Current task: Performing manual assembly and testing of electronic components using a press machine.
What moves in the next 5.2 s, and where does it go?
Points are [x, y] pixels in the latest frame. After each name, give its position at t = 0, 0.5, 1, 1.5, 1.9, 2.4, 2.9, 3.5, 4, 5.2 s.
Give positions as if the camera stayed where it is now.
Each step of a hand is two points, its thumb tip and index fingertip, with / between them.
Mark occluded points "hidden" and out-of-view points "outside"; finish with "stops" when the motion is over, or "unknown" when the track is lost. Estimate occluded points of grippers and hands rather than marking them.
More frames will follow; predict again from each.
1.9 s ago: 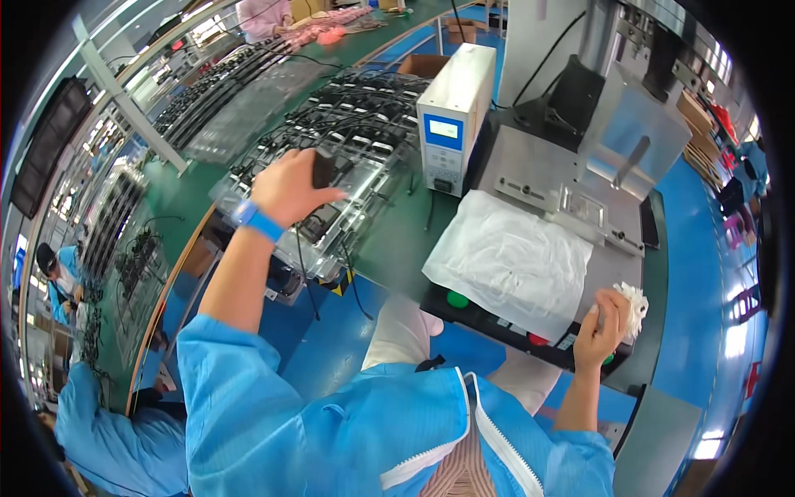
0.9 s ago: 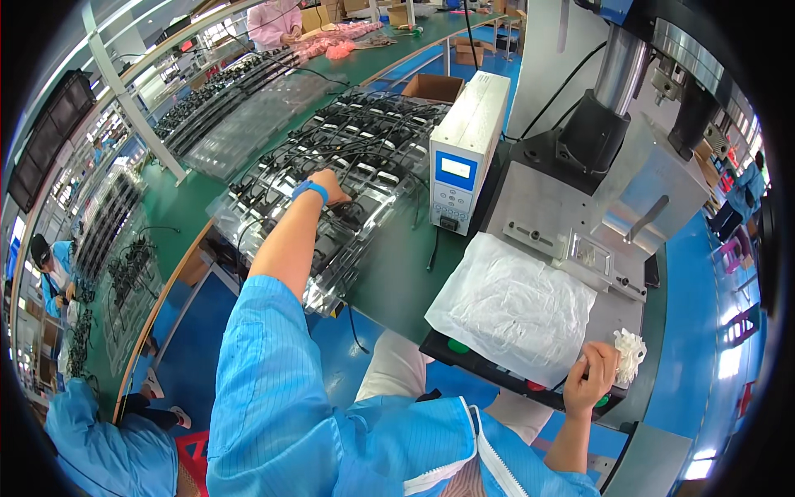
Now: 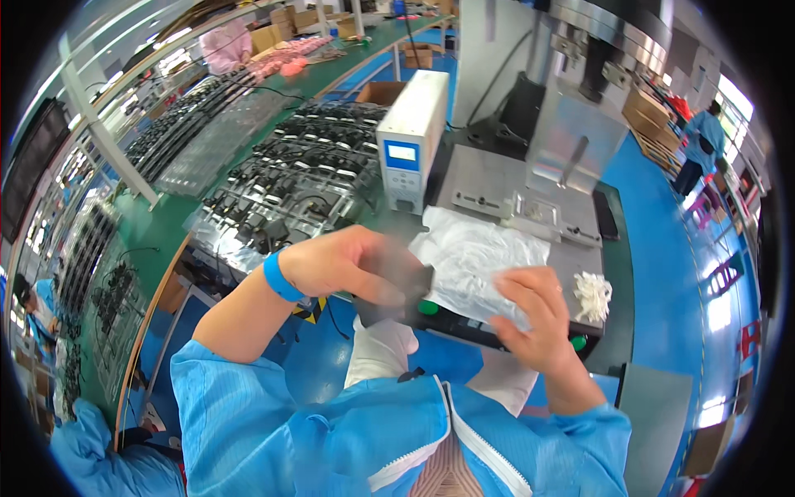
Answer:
black display unit with cable: [397, 288] [536, 292] [522, 349] [510, 310] [525, 204] [538, 206] [545, 209] [536, 208] hidden hidden
white plastic sheet: [478, 263] [478, 263] [478, 263] [478, 263] [478, 263] [478, 263] [478, 263] [477, 272] [534, 226] [542, 232]
left hand: [393, 298]/[418, 275] [478, 309]/[505, 279] [480, 339]/[502, 340] [485, 301]/[507, 294] [498, 216]/[510, 189] [519, 216]/[523, 196] [515, 217]/[523, 198] [504, 205]/[507, 186] [432, 251]/[432, 221] [479, 272]/[483, 244]
right hand: [493, 312]/[496, 286] [515, 314]/[534, 303] [514, 309]/[526, 272] [526, 263]/[531, 238] [537, 280]/[542, 259] [538, 288]/[541, 275] [538, 293]/[540, 279] [518, 281]/[520, 256] [579, 234]/[586, 214] [580, 328]/[597, 305]

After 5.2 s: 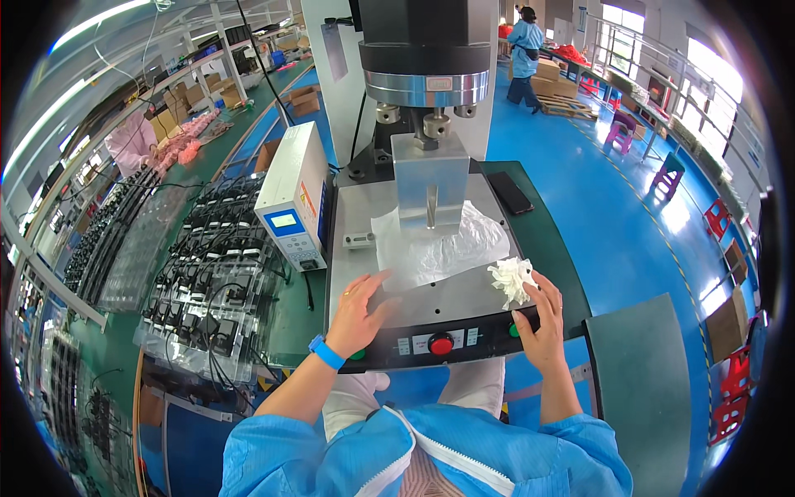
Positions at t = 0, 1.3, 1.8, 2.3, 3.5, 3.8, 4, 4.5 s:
black display unit with cable: hidden [431, 222] [424, 220] [426, 219] [384, 393] [362, 382] [370, 385] [343, 372]
white plastic sheet: [441, 242] [386, 301] stops
small white film strip: hidden hidden hidden hidden hidden [393, 371] [398, 372] [389, 402]
left hand: [394, 303]/[389, 276] [376, 360]/[375, 316] [422, 359]/[426, 315] [415, 386]/[419, 355] [400, 438]/[401, 388] [389, 422]/[378, 364] [395, 422]/[385, 370] [377, 403]/[357, 353]
right hand: [516, 314]/[523, 287] [459, 250]/[456, 226] [421, 202]/[426, 193] [416, 192]/[429, 185] [411, 370]/[404, 355] [408, 381]/[403, 375] [412, 382]/[406, 379] [413, 410]/[410, 408]

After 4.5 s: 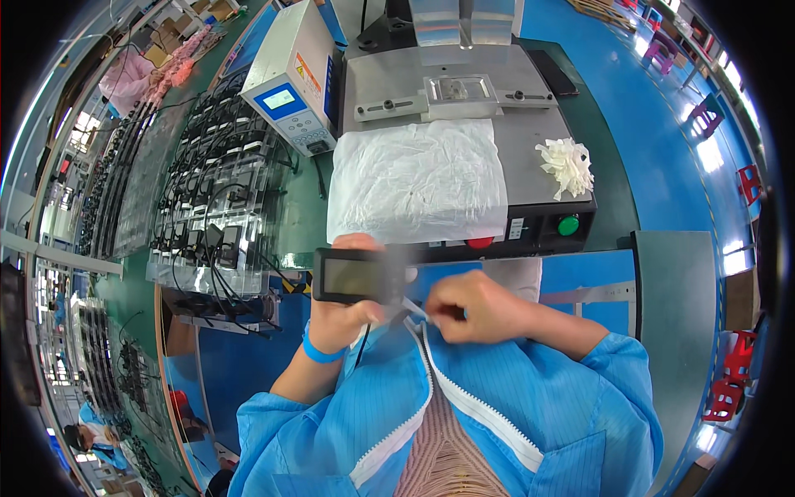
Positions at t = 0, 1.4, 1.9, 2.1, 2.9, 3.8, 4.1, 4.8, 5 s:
black display unit with cable: [356, 276] [406, 273] [402, 314] [282, 302] [239, 186] hidden hidden hidden hidden
black display unit with cable: hidden hidden hidden hidden hidden [212, 189] [175, 182] [278, 285] [343, 332]
small white film strip: [416, 309] [582, 188] hidden hidden hidden hidden hidden hidden hidden
left hand: [401, 315]/[374, 250] [405, 310]/[419, 246] [403, 347]/[415, 290] [300, 329]/[296, 295] [247, 176]/[223, 194] [222, 192]/[207, 196] [181, 166]/[182, 179] [258, 282]/[298, 268] [330, 330]/[368, 321]
right hand: [443, 320]/[441, 317] [595, 198]/[585, 183] [470, 229]/[468, 237] [514, 170]/[507, 155] [513, 177]/[505, 170] [511, 182]/[503, 176] [503, 183]/[495, 173] [427, 217]/[406, 202] [369, 313]/[349, 291]

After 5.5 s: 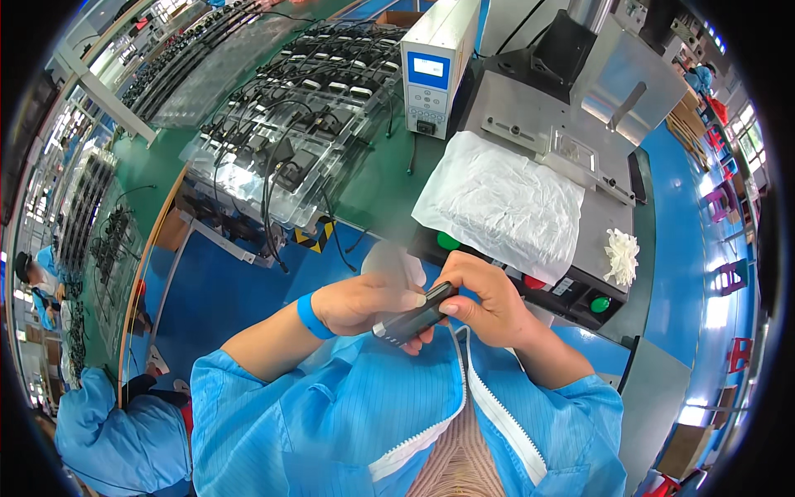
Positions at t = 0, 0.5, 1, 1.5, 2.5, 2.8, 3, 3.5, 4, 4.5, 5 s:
black display unit with cable: [416, 314] [423, 317] [414, 311] [414, 307] [422, 300] [421, 302] [420, 304] [411, 312] [408, 314] [397, 304] [401, 299]
left hand: [417, 302]/[435, 317] [422, 297]/[439, 323] [412, 344]/[406, 287] [392, 337]/[400, 299] [403, 324]/[416, 288] [416, 326]/[420, 293] [420, 322]/[420, 295] [419, 326]/[417, 309] [418, 322]/[414, 307] [413, 315]/[406, 299] [419, 311]/[411, 297]
right hand: [440, 306]/[435, 301] [442, 310]/[436, 305] [429, 289]/[419, 299] [431, 287]/[421, 302] [439, 286]/[427, 298] [439, 287]/[425, 298] [436, 293]/[422, 302] [427, 322]/[420, 312] [427, 319]/[424, 313] [422, 318]/[418, 311] [414, 309]/[417, 302]

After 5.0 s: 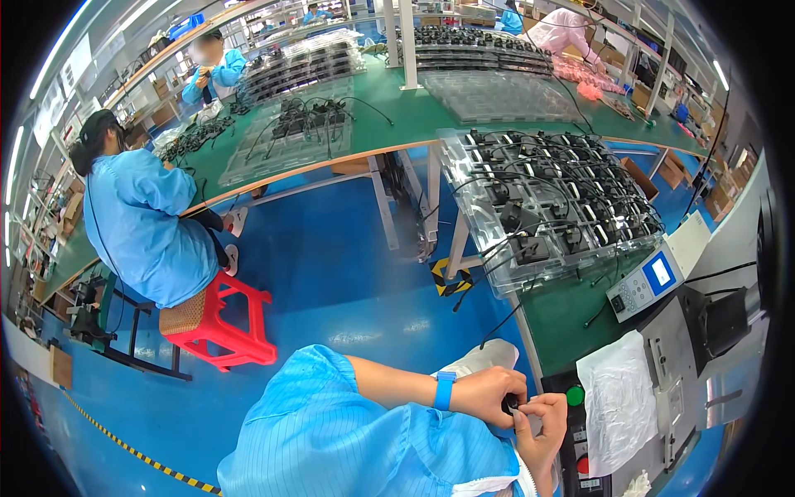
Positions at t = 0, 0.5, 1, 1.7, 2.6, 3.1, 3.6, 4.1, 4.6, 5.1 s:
black display unit with cable: [512, 404] [511, 412] [505, 431] [525, 424] [531, 419] [498, 462] [603, 406] [669, 388] [666, 394] [664, 397]
left hand: [511, 421]/[515, 407] [512, 428]/[511, 415] [505, 445]/[509, 432] [513, 432]/[531, 417] [506, 433]/[535, 416] [498, 479]/[546, 464] [597, 420]/[631, 408] [654, 388]/[672, 373] [658, 397]/[672, 384] [660, 393]/[665, 388]
right hand: [516, 419]/[523, 416] [514, 421]/[523, 423] [503, 437]/[517, 403] [540, 427]/[534, 417] [515, 430]/[515, 418] [567, 426]/[579, 407] [652, 418]/[662, 411] [624, 454]/[637, 448] [619, 457]/[629, 452] [617, 454]/[629, 447]

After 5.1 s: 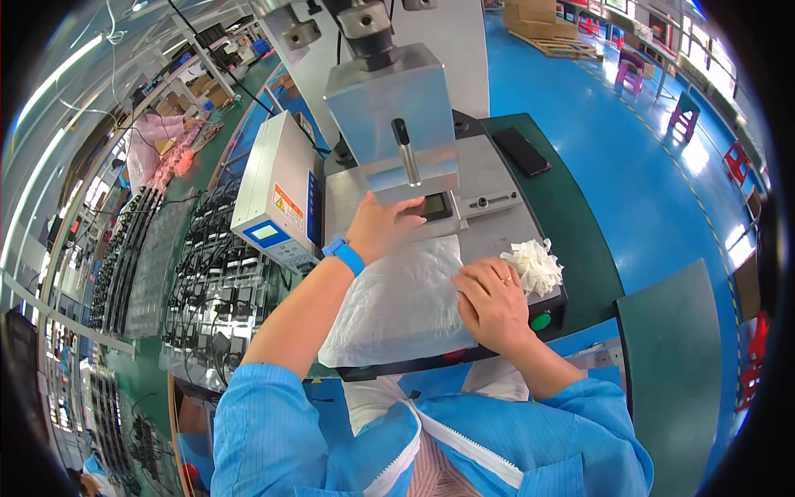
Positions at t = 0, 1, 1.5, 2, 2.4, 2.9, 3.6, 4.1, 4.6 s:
white plastic sheet: [397, 302] [446, 216] [436, 230] [436, 230] [436, 230] [436, 230] [401, 281] [403, 279] [402, 289]
left hand: [416, 220]/[417, 206] [348, 322]/[338, 300] [389, 354]/[334, 308] [386, 342]/[338, 316] [409, 402]/[405, 397] [404, 408]/[403, 403] [405, 397]/[406, 394] [400, 396]/[399, 393] [394, 395]/[393, 392]
right hand: [465, 295]/[459, 281] [501, 179]/[500, 155] [572, 294]/[590, 243] [564, 260]/[585, 231] [386, 388]/[392, 373] [456, 375]/[447, 373] [403, 324]/[380, 316] [402, 313]/[397, 282] [417, 295]/[403, 272]

